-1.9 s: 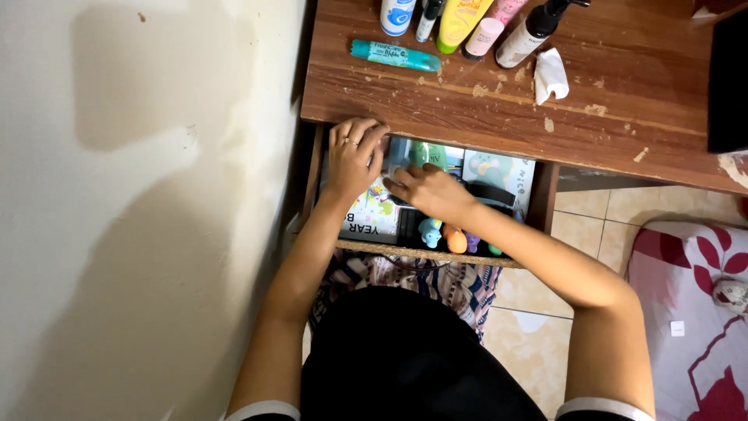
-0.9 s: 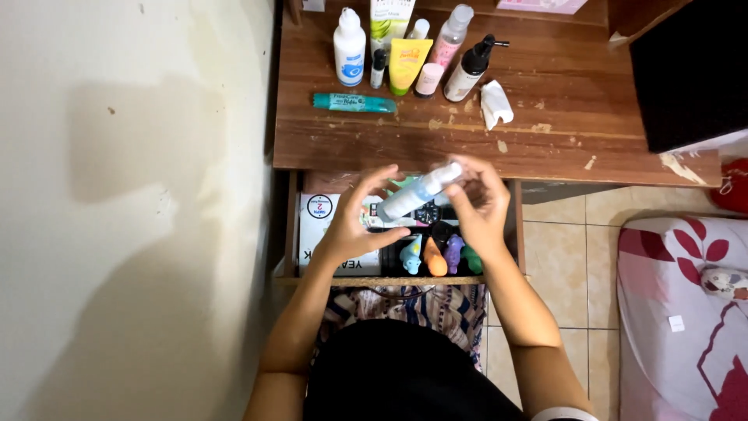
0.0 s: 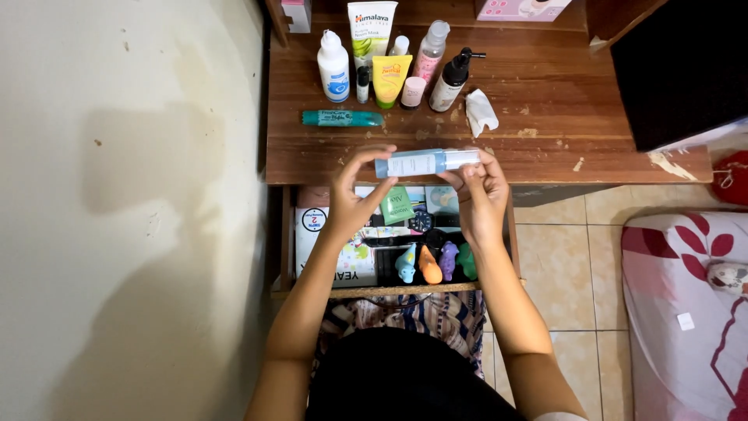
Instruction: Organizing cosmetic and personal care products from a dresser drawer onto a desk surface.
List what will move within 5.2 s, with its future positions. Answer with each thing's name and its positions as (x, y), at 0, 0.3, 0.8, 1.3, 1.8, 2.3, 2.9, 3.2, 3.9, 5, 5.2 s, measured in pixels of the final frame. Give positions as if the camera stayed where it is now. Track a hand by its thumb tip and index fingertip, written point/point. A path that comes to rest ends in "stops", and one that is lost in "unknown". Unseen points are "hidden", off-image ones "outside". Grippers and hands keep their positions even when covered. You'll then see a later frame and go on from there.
pale blue spray bottle: (425, 163) (443, 148) (489, 114) (498, 67) (501, 59) (494, 53) (493, 58) (473, 60) stops
left hand: (396, 180)/(390, 158) (404, 157)/(398, 136) (427, 149)/(426, 128) (435, 148)/(432, 118) (441, 144)/(437, 114) (440, 143)/(436, 114) (438, 144)/(434, 116) (436, 140)/(429, 109) (382, 169)/(382, 141) (358, 197)/(375, 175) (361, 210)/(385, 182)
right hand: (469, 167)/(467, 152) (476, 158)/(484, 144) (503, 125)/(522, 103) (511, 65)/(529, 35) (504, 63)/(521, 33) (497, 66)/(510, 32) (492, 74)/(509, 39) (497, 84)/(521, 39) (410, 193)/(402, 176) (405, 220)/(395, 209) (405, 228)/(389, 214)

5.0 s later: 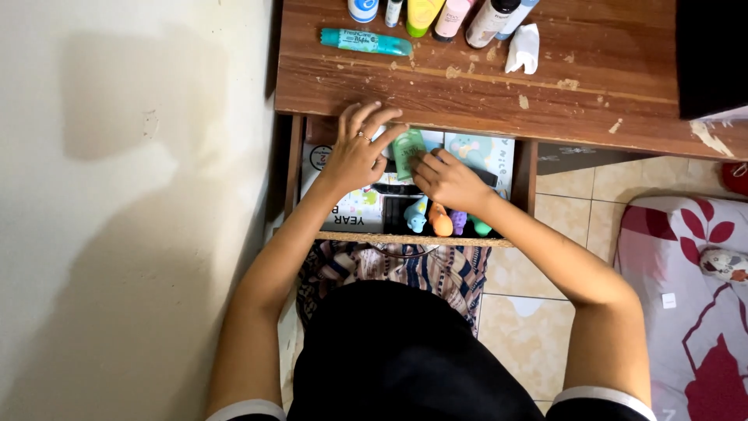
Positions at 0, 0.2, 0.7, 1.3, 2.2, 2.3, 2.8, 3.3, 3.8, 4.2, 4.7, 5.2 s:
green aloe tube: (408, 153) (408, 158) (413, 165) (437, 152) (399, 75) (395, 70) (375, 38) outside outside outside outside outside
left hand: (379, 153)/(402, 129) (381, 167)/(413, 138) (420, 201)/(421, 152) (425, 180)/(416, 127) (373, 101)/(391, 83) (370, 100)/(387, 81) (367, 77)/(350, 40) outside outside outside outside (393, 83)/(347, 38)
right hand: (428, 183)/(418, 169) (429, 191)/(415, 174) (435, 192)/(423, 168) (479, 135)/(472, 123) (415, 81)/(436, 37) (413, 71)/(428, 27) (400, 21)/outside outside outside outside outside (422, 44)/(421, 6)

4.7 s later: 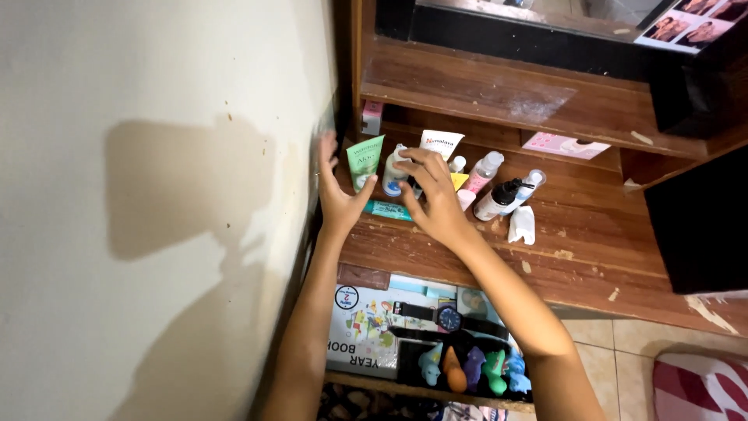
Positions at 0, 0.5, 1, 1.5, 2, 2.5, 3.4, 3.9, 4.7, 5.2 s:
watch with blue dial and gray strap: (448, 318) (448, 318) (448, 318) (440, 325) (439, 327) (452, 320) (451, 242) (441, 238) (438, 238) (434, 239)
left hand: (373, 174)/(322, 136) (413, 250)/(384, 228) (431, 317)/(438, 292) (415, 331)/(427, 315) (403, 329)/(422, 318) (410, 321)/(427, 310) (415, 246)/(423, 233) (408, 243)/(413, 235) (408, 246)/(411, 229) (438, 312)/(453, 291)
right hand: (402, 186)/(398, 166) (434, 232)/(433, 213) (454, 299)/(449, 284) (457, 333)/(453, 315) (464, 344)/(455, 324) (476, 340)/(470, 319) (474, 255)/(474, 244) (463, 250)/(462, 240) (465, 253)/(460, 235) (470, 290)/(467, 279)

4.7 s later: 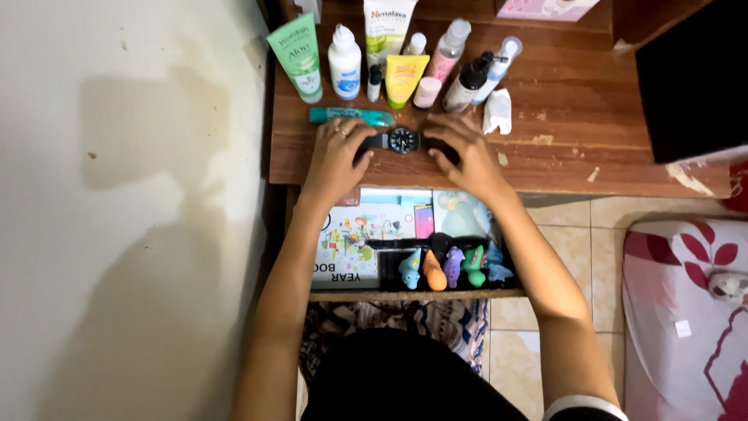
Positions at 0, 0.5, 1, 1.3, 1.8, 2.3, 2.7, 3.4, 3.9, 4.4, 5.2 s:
all-black watch: (439, 242) (439, 242) (439, 242) (436, 244) (436, 238) (433, 231) (424, 213) (404, 162) (401, 160) (403, 159) (398, 165)
left hand: (370, 152)/(371, 132) (410, 221)/(424, 199) (375, 238)/(388, 227) (373, 240)/(389, 229) (369, 235)/(393, 221) (361, 227)/(377, 219) (362, 211)/(373, 194) (357, 169)/(352, 156) (354, 164)/(350, 152) (353, 164)/(350, 152) (396, 202)/(391, 177)
right hand: (436, 155)/(429, 133) (442, 196)/(438, 184) (457, 236)/(451, 226) (459, 241)/(454, 236) (459, 236)/(452, 230) (464, 228)/(450, 218) (452, 207)/(440, 190) (426, 172)/(424, 151) (423, 172)/(421, 154) (424, 174)/(422, 154) (453, 184)/(455, 159)

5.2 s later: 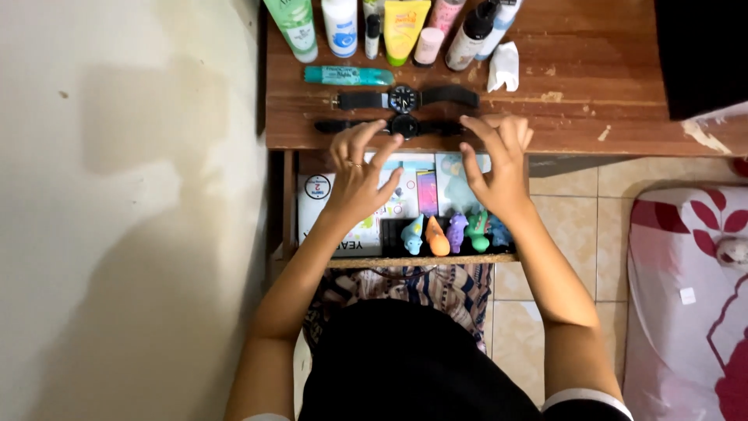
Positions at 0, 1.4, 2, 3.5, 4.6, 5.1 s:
light blue toy dinosaur: (413, 235) (413, 228) (466, 153) (524, 113) stops
orange toy dinosaur: (437, 237) (437, 237) (437, 237) (437, 237) (434, 237) (446, 205)
left hand: (402, 169)/(397, 140) (412, 246)/(411, 227) (455, 163)/(467, 138) (495, 172)/(512, 141) (420, 233)/(440, 228) (438, 219)/(446, 199)
right hand: (463, 147)/(465, 119) (425, 213)/(418, 209) (491, 149)/(488, 141) (564, 137)/(601, 106) (462, 206)/(454, 191) (477, 195)/(468, 180)

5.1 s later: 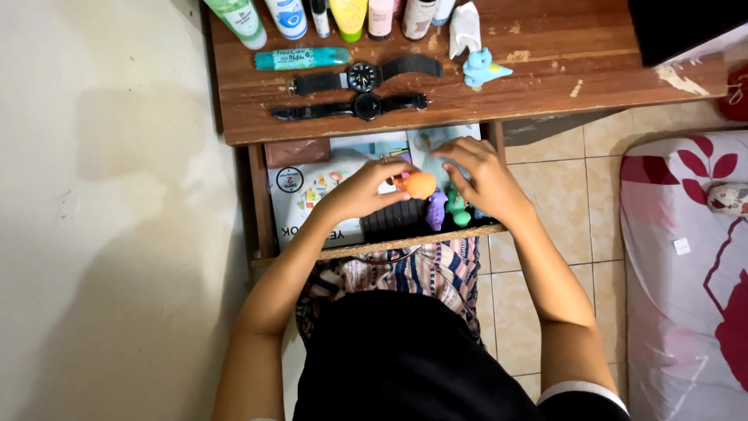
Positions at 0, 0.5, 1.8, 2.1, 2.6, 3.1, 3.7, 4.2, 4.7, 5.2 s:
orange toy dinosaur: (416, 184) (501, 108) (534, 55) (523, 59) (531, 53) hidden hidden (521, 58) stops
crumpled white tissue: (465, 30) (465, 30) (465, 30) (465, 30) (465, 30) (465, 30) (473, 40) outside (407, 106) (326, 98)
left hand: (410, 199)/(417, 177) (493, 131)/(498, 95) (492, 87)/(509, 64) (489, 88)/(506, 69) (492, 87)/(510, 44) (479, 76)/(493, 22) (471, 65)/(484, 15) (471, 65)/(479, 30) (401, 106)/(391, 92) (317, 101)/(305, 91)
right hand: (446, 170)/(435, 155) (522, 131)/(544, 94) (517, 67)/(542, 36) (509, 74)/(524, 41) (521, 71)/(546, 18) (511, 33)/(516, 12) (481, 42)/(488, 24) outside (418, 116)/(419, 94) (340, 102)/(332, 86)

